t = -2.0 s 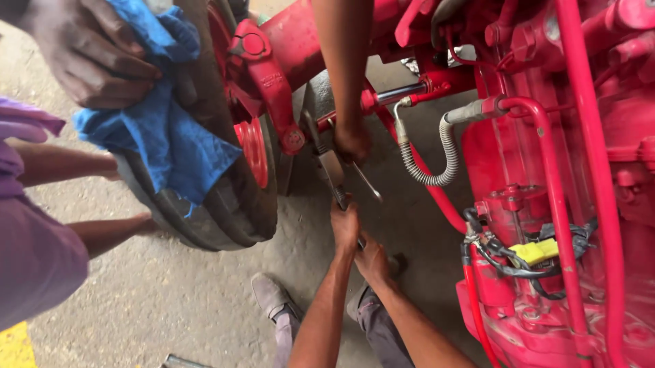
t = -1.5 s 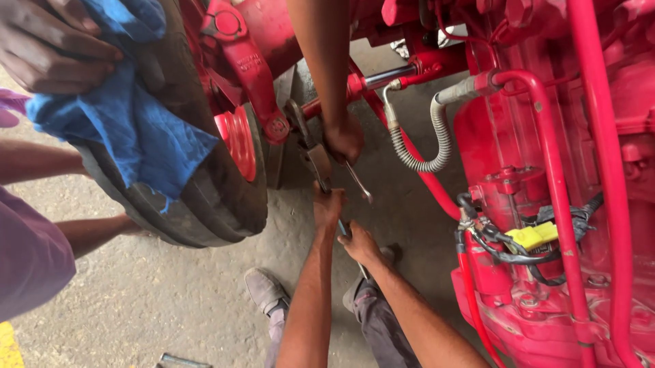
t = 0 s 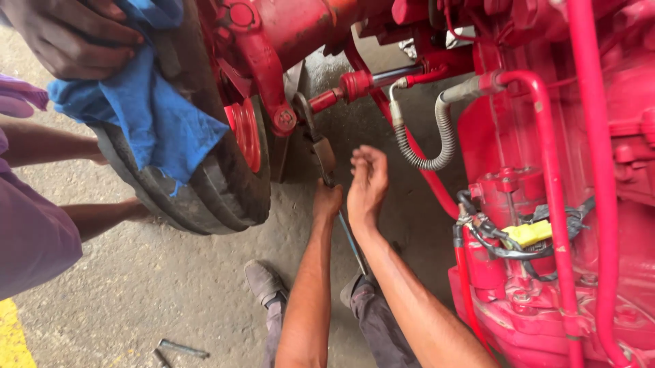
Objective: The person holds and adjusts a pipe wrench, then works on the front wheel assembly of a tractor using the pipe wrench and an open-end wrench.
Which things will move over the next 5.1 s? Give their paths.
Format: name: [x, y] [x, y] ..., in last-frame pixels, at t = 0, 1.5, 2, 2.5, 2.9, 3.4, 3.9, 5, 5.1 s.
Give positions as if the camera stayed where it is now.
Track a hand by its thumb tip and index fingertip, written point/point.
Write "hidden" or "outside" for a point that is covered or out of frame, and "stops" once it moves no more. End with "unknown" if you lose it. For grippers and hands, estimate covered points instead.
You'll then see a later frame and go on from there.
silver open-end wrench: hidden [298, 27] [348, 55] [317, 23] [311, 18] [315, 33] [300, 40] [293, 38] [293, 38]
left hand: [338, 186]/[330, 183] [337, 190]/[330, 185] [341, 191]/[332, 183] [342, 190]/[334, 182] [342, 191]/[334, 178] [341, 191]/[334, 177] [341, 190]/[334, 176] [311, 166]/[317, 156] [296, 149]/[310, 142]
right hand: [362, 162]/[361, 151] [293, 40]/[298, 36] [336, 64]/[329, 68] [311, 37]/[323, 51] [301, 24]/[306, 31] [310, 34]/[305, 37] [296, 49]/[313, 59] [338, 210]/[342, 206] [339, 214]/[343, 209]

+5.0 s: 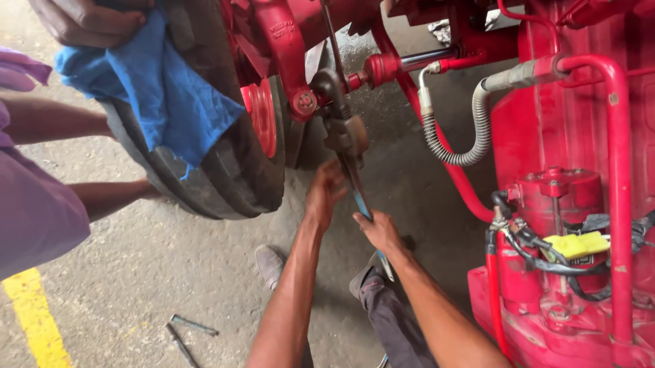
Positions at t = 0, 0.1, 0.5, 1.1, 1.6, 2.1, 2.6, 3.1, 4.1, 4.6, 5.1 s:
pipe wrench with blue handle: [353, 179] [352, 181] [348, 168] [369, 232] [363, 216] [339, 174] [345, 173] [348, 178] [357, 204] stops
left hand: [331, 168]/[338, 159] [318, 150]/[332, 144] [318, 134]/[343, 134] [327, 202]/[351, 197] [324, 159]/[344, 164] [298, 116]/[317, 115] [312, 108]/[329, 111] [311, 115]/[330, 116] [325, 167]/[350, 169] [382, 258]/[408, 276] [393, 275]/[420, 293]
right hand: [354, 216]/[358, 212] [354, 219]/[359, 215] [362, 217]/[368, 211] [372, 256]/[382, 253] [357, 241]/[364, 248] [334, 193]/[339, 202] [343, 194]/[349, 195] [346, 197]/[351, 200] [375, 275]/[381, 277] [382, 286]/[380, 274] [392, 300]/[387, 288]

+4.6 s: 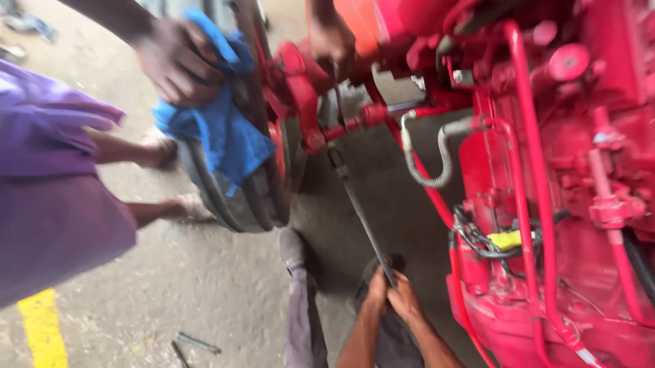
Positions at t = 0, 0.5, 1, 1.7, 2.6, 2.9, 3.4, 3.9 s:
pipe wrench with blue handle: [360, 217] [365, 215] [365, 227] [360, 89] [302, 28] [300, 33] [297, 31] [388, 150]
left hand: [384, 262]/[405, 277] [392, 272]/[414, 285] [396, 280]/[418, 292] [329, 77]/[384, 81] [305, 77]/[296, 51] [302, 76]/[298, 52] [299, 72]/[295, 53] [336, 119]/[342, 126]
right hand: [385, 285]/[382, 276] [393, 291]/[388, 284] [394, 306]/[393, 291] outside outside outside outside [478, 83]/[439, 129]

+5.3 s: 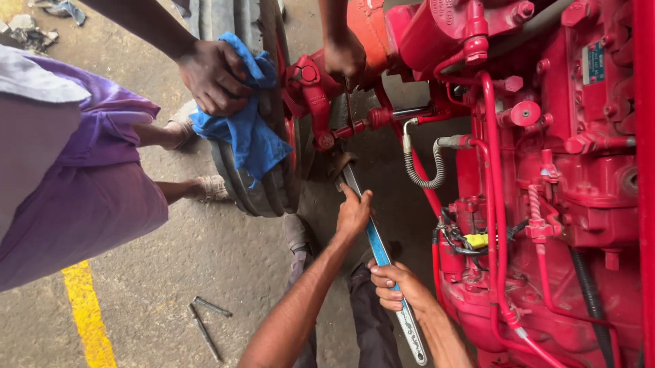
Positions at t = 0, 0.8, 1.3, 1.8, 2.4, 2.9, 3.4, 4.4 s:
pipe wrench with blue handle: [375, 240] [364, 225] [343, 199] [322, 177] [326, 175] [331, 171] stops
left hand: [367, 191]/[340, 183] [361, 194]/[361, 195] [328, 129]/[323, 125] [328, 115]/[327, 114] [339, 124]/[341, 127] [340, 63]/[336, 47] [339, 67]/[338, 50] [332, 70]/[336, 52]
right hand: [375, 269]/[373, 268] [369, 263]/[372, 257] [339, 213]/[343, 218] [308, 220]/[315, 210] [347, 145]/[345, 140] [333, 125]/[328, 123] [331, 117]/[327, 123] [330, 114]/[335, 115]

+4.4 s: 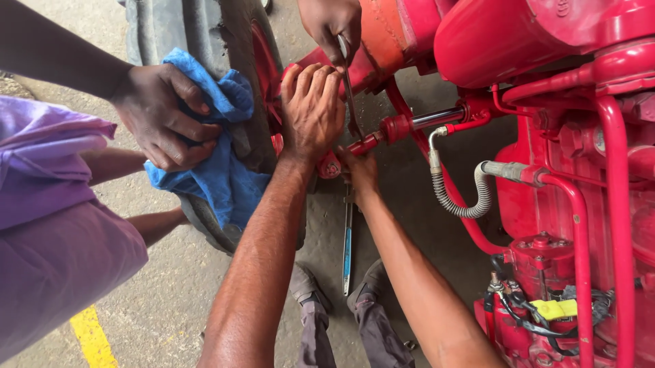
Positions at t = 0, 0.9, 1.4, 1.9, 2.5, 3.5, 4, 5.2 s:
silver open-end wrench: [348, 87] [355, 71] [407, 279] outside hidden hidden hidden [238, 96]
blue cloth rag: [215, 164] [215, 164] [197, 119] [200, 271] outside outside hidden [303, 124]
left hand: [335, 97]/[337, 69] [346, 95]/[327, 55] [207, 161]/[205, 129] [207, 280]/[238, 228] unknown
right hand: [342, 149]/[350, 148] [351, 97]/[353, 88] [377, 257]/[371, 256] outside unknown

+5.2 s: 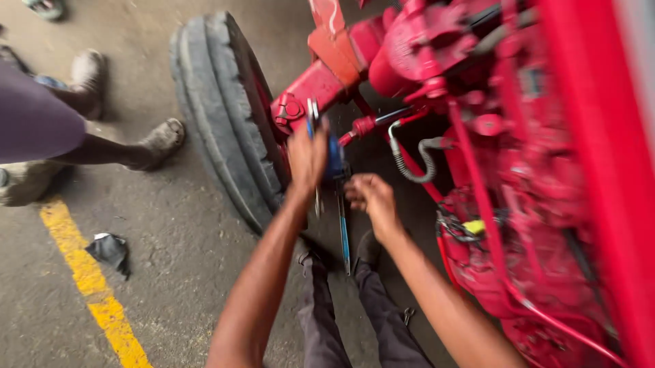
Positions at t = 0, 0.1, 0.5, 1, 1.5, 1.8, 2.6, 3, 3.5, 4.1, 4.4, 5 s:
silver open-end wrench: [315, 155] [315, 115] [367, 135] [378, 160] [349, 93] [352, 91] [375, 163] [363, 145] [372, 170] [373, 163] [359, 142] [383, 167]
blue cloth rag: [331, 151] [331, 116] [339, 76] [337, 81] [339, 78] [340, 76] [342, 73] [343, 76] [342, 75] [343, 76] [345, 76] [340, 69]
left hand: [326, 124]/[322, 131] [325, 91]/[324, 102] [342, 81]/[333, 69] [342, 85]/[331, 75] [343, 79]/[331, 71] [344, 78]/[332, 71] [346, 77]/[334, 67] [347, 78]/[334, 67] [347, 77]/[335, 68] [347, 80]/[334, 70] [347, 79]/[334, 69] [345, 74]/[332, 64]
right hand: [357, 185]/[352, 182] [355, 159]/[350, 158] [364, 153]/[358, 157] [381, 170]/[383, 166] [348, 84]/[348, 74] [348, 80]/[350, 73] [372, 168]/[374, 167] [358, 149]/[354, 140] [362, 156]/[364, 162] [367, 164]/[367, 163] [356, 147]/[354, 135] [366, 151]/[372, 156]

